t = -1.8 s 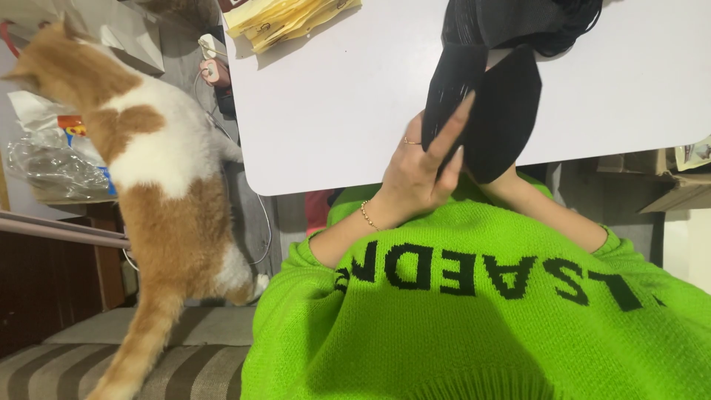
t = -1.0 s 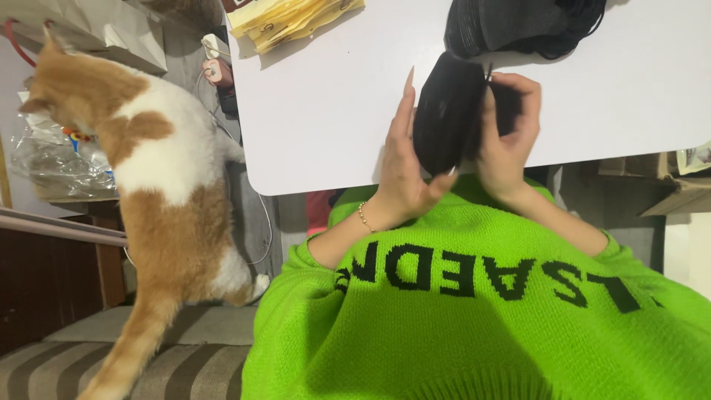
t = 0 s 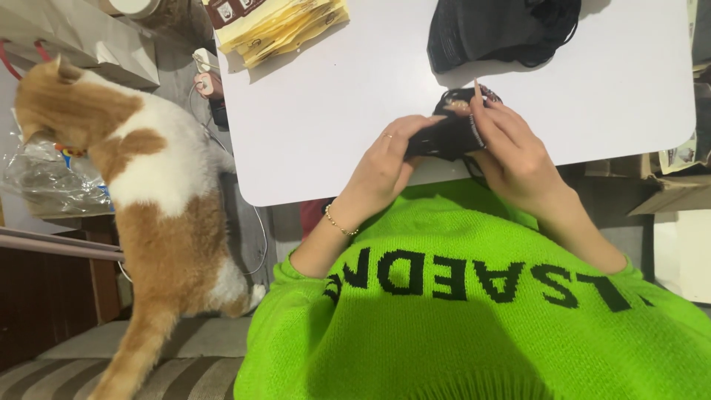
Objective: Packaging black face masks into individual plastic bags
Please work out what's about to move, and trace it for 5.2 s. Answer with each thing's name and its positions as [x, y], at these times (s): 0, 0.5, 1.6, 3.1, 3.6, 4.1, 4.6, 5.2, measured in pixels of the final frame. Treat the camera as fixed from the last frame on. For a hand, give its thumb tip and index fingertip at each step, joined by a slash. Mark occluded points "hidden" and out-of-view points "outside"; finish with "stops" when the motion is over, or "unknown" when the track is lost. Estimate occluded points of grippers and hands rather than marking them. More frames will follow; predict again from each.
stack of black face masks: [455, 128] [453, 151] [432, 130] [428, 117] [454, 137] [442, 137] [439, 130] [438, 131]
left hand: [421, 148]/[429, 118] [433, 179]/[431, 130] [401, 140]/[407, 116] [405, 149]/[395, 107] [428, 149]/[432, 116] [388, 146]/[373, 89] [149, 125]/[58, 155] [175, 148]/[121, 174]
right hand: [467, 137]/[471, 101] [475, 160]/[476, 112] [464, 66]/[485, 18] [425, 193]/[417, 169] [468, 142]/[471, 100] [479, 152]/[468, 102] [480, 148]/[465, 104] [474, 148]/[463, 104]

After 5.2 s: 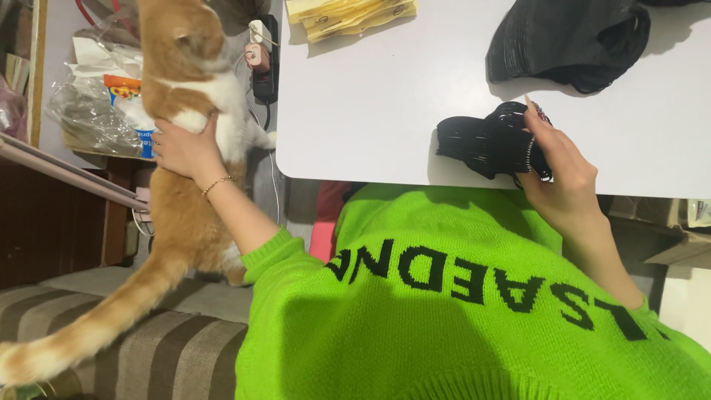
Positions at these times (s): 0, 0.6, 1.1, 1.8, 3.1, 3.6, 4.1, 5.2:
stack of black face masks: [491, 141] [496, 143] [495, 145] [550, 139] [563, 135] [550, 130] [500, 159] [495, 141]
yellow and brown plastic mask bag: hidden hidden [355, 5] [369, 6] [495, 52] [479, 66] [473, 73] [472, 101]
left hand: [215, 109]/[159, 123] [288, 67]/[268, 48] outside [339, 12]/outside [507, 127]/[478, 95] [505, 130]/[500, 93] [485, 143]/[482, 102] [467, 150]/[505, 144]
right hand: [521, 165]/[526, 118] [507, 169]/[517, 133] [500, 174]/[514, 109] [547, 143]/[561, 120] [572, 132]/[592, 110] [551, 122]/[546, 98] [534, 151]/[536, 126] [526, 149]/[540, 123]

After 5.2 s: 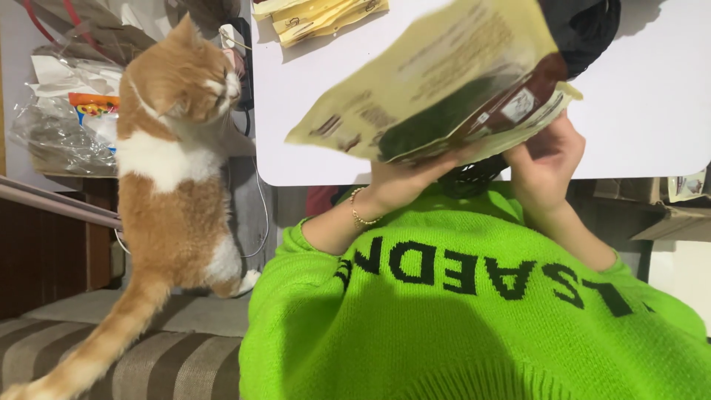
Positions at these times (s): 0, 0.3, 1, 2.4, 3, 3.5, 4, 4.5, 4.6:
stack of black face masks: [467, 128] [485, 139] [482, 100] hidden [527, 106] hidden hidden hidden hidden
yellow and brown plastic mask bag: [444, 89] [462, 111] [476, 92] [499, 110] [509, 130] [484, 145] [477, 149] [475, 152] [473, 156]
left hand: [444, 139]/[479, 130] [471, 169]/[472, 138] [469, 143]/[463, 102] [448, 142]/[449, 113] [464, 143]/[437, 108] [491, 145]/[493, 123] [482, 137]/[483, 118] [445, 125]/[435, 102] [439, 131]/[441, 120]
right hand: [498, 133]/[509, 106] [482, 154]/[487, 154] [497, 139]/[513, 98] [552, 156]/[549, 114] [595, 114]/[553, 74] [560, 135]/[526, 93] [518, 127]/[512, 131] [532, 116]/[525, 134] [528, 122]/[527, 128]

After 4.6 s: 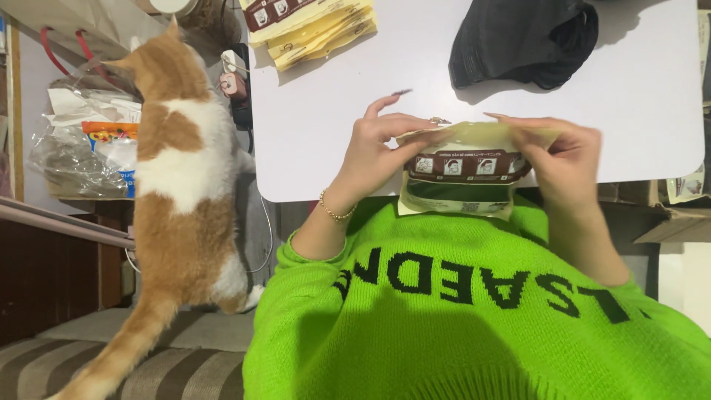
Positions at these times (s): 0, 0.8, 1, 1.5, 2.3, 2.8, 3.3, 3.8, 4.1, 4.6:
yellow and brown plastic mask bag: [467, 167] [468, 184] [465, 185] [467, 180] [470, 187] stops
left hand: [432, 144]/[434, 134] [455, 164]/[465, 149] [438, 163]/[448, 148] [423, 160]/[432, 149] [448, 170]/[459, 154] [451, 174]/[465, 157] [451, 180]/[466, 161] [448, 175]/[462, 160] [451, 170]/[459, 160] [428, 166]/[449, 158]
right hand: [518, 133]/[518, 139] [504, 158]/[497, 157] [506, 153]/[505, 155] [526, 160]/[523, 146] [506, 168]/[499, 159] [500, 175]/[495, 162] [502, 178]/[494, 163] [496, 174]/[492, 163] [493, 174]/[493, 166] [513, 165]/[516, 163]

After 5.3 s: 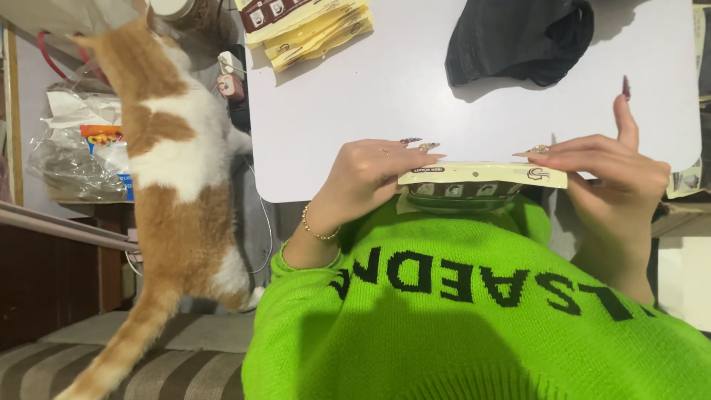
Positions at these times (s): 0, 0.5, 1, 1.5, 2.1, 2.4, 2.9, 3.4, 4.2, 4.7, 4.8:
yellow and brown plastic mask bag: [469, 187] [515, 188] [642, 167] outside [685, 159] stops
large pile of black face masks: [519, 39] [519, 39] [519, 39] [519, 39] [519, 39] [519, 36] [521, 52] stops
left hand: [424, 172]/[435, 162] [428, 180]/[446, 163] [434, 142]/[440, 113] [441, 134]/[444, 108] [445, 144]/[425, 96] [445, 144]/[424, 95] [442, 141]/[423, 96] [442, 138]/[423, 95] [445, 140]/[429, 96] stops
right hand: [547, 162]/[546, 164] [535, 212]/[530, 170] unknown

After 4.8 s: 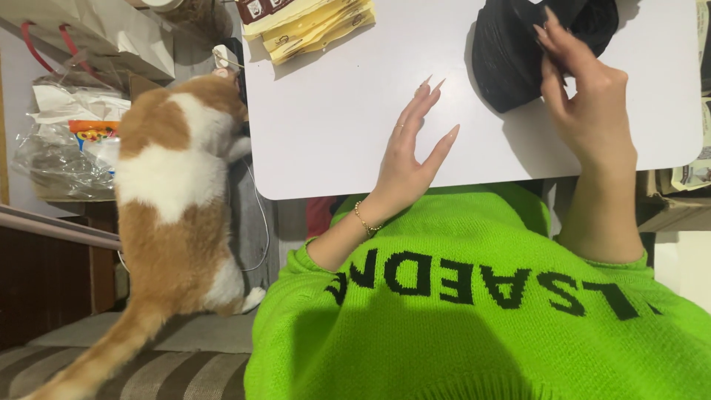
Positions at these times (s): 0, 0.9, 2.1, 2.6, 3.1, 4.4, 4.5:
small stack of black face masks: hidden [429, 111] [433, 112] [432, 112] [427, 103] [435, 95] [436, 94]
left hand: [453, 139]/[437, 93] [398, 119]/[411, 124] [400, 118]/[409, 100] [399, 116]/[408, 98] [393, 114]/[406, 93] [395, 117]/[409, 100] [398, 117]/[410, 102]
right hand: [544, 66]/[548, 27] [509, 94]/[516, 77] [526, 65]/[540, 33] [562, 42]/[573, 12] [562, 49]/[584, 14] [438, 144]/[417, 128] [437, 145]/[415, 129]

